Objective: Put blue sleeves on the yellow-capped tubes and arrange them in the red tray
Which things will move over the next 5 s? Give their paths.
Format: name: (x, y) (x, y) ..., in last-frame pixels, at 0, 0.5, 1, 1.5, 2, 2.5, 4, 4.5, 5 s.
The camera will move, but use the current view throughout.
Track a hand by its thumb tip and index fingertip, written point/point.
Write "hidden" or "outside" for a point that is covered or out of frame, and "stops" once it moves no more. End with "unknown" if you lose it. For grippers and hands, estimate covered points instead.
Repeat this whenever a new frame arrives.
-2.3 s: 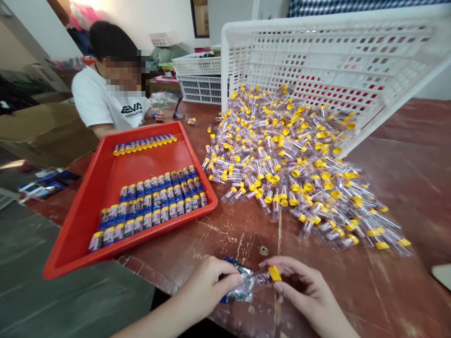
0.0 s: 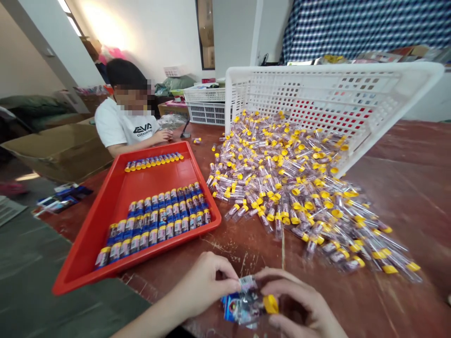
clear tube with yellow cap: (258, 308) (269, 288) (254, 297) (253, 302) (181, 220) hidden (129, 212) stops
blue printed sleeve: (244, 284) (245, 291) (243, 295) (247, 301) (177, 223) hidden (129, 214) stops
clear tube with yellow cap: hidden hidden hidden hidden hidden hidden (297, 286) (295, 290) (279, 304)
left hand: (240, 289)/(240, 292) (243, 292)/(242, 287) (253, 310)/(258, 299) (261, 314)/(264, 303) (185, 220)/(185, 219) (133, 200)/(126, 203) (238, 327)/(241, 307) (234, 302)/(236, 312) (247, 308)/(243, 309)
right hand: (274, 313)/(267, 293) (287, 292)/(282, 271) (268, 296)/(263, 289) (259, 302)/(250, 294) unknown

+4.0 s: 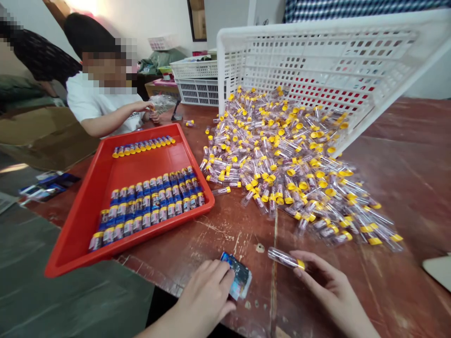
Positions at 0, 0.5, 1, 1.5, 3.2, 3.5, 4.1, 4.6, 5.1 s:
clear tube with yellow cap: (286, 259) (284, 262) (268, 276) (247, 283) hidden hidden (106, 200) stops
blue printed sleeve: (237, 275) (238, 276) (238, 276) (238, 283) hidden hidden (105, 202) stops
clear tube with yellow cap: hidden hidden hidden hidden hidden hidden hidden (284, 254) (267, 282)
left hand: (230, 296)/(233, 280) (226, 276)/(229, 284) (238, 281)/(234, 282) (248, 297)/(254, 287) (120, 185)/(111, 187) (125, 177)/(119, 181) (231, 287)/(233, 286) (231, 275)/(232, 285) (239, 281)/(239, 283)
right hand: (295, 268)/(291, 257) (294, 273)/(289, 259) (286, 286)/(275, 272) (263, 285)/(255, 275) unknown

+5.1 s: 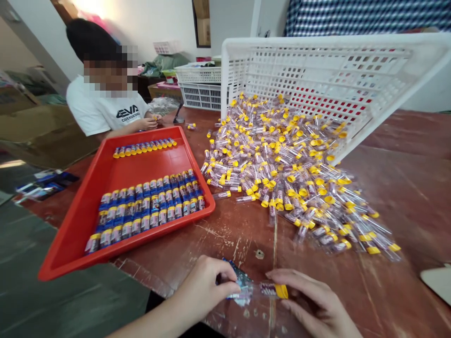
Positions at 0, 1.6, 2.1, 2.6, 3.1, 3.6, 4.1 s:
clear tube with yellow cap: (268, 290) (246, 290) (174, 157) (181, 161) (189, 167) stops
blue printed sleeve: (238, 291) (241, 287) (219, 236) (203, 198) (190, 168) stops
clear tube with yellow cap: hidden hidden hidden hidden (257, 183) (284, 269) (261, 291)
blue printed sleeve: hidden hidden (235, 282) (235, 282) (235, 282) (238, 285) (237, 297)
left hand: (239, 288)/(239, 290) (256, 301)/(260, 277) (181, 152)/(177, 155) unknown

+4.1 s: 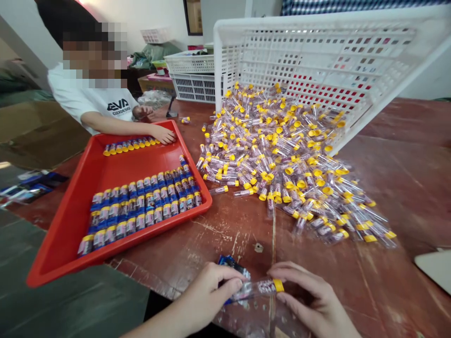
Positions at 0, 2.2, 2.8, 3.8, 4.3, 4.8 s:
clear tube with yellow cap: (261, 287) (177, 162) stops
blue printed sleeve: (237, 292) (177, 164) stops
clear tube with yellow cap: hidden (261, 186) (273, 270) (259, 277) (259, 276) (242, 299)
right hand: (279, 293)/(271, 277) (268, 192)/(268, 186) (290, 281)/(287, 267) (272, 276)/(267, 267) (272, 277)/(268, 264) (260, 294)/(255, 283)

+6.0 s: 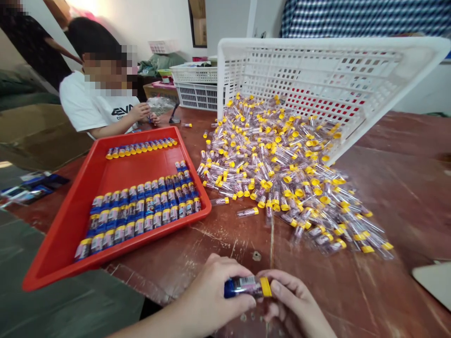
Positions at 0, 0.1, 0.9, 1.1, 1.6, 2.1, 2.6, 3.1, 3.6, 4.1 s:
clear tube with yellow cap: (249, 287) (252, 294) (241, 291) (174, 171) stops
blue printed sleeve: (240, 286) (244, 292) (236, 291) (174, 176) (173, 173) stops
clear tube with yellow cap: (247, 212) (247, 212) (247, 212) (245, 211) (253, 224) (285, 253) (282, 277) (266, 284) (267, 292) (246, 297)
blue printed sleeve: hidden hidden hidden (232, 287) (232, 287) (232, 287) (234, 286) (235, 287) (235, 290) (240, 298)
left hand: (253, 306)/(257, 290) (257, 309)/(261, 293) (242, 304)/(251, 291) (181, 171)/(180, 172) (176, 160)/(174, 162) (226, 304)/(228, 300) (228, 288)/(229, 299) (234, 297)/(227, 298) (236, 296)/(236, 297) (247, 314)/(256, 298)
right hand: (268, 290)/(258, 281) (267, 295)/(254, 286) (257, 291)/(238, 271) (255, 223)/(248, 212) (263, 229)/(260, 224) (296, 264)/(294, 251) (292, 285)/(289, 271) (285, 298)/(276, 288) (286, 306)/(273, 292) (259, 299)/(253, 286)

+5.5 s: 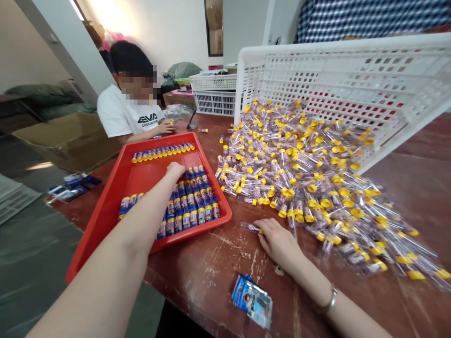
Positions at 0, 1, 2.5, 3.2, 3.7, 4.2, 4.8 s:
clear tube with yellow cap: (252, 228) (307, 281) (264, 305) (267, 312) (192, 176) (189, 177) (185, 178)
blue printed sleeve: (253, 301) (253, 301) (253, 303) (262, 312) (190, 180) (188, 180) (185, 180)
right hand: (261, 232)/(254, 225) (321, 296)/(317, 280) (284, 309)/(275, 296) (271, 314)/(248, 299) (274, 220)/(275, 212) (288, 201)/(288, 199) (299, 280)/(291, 267)

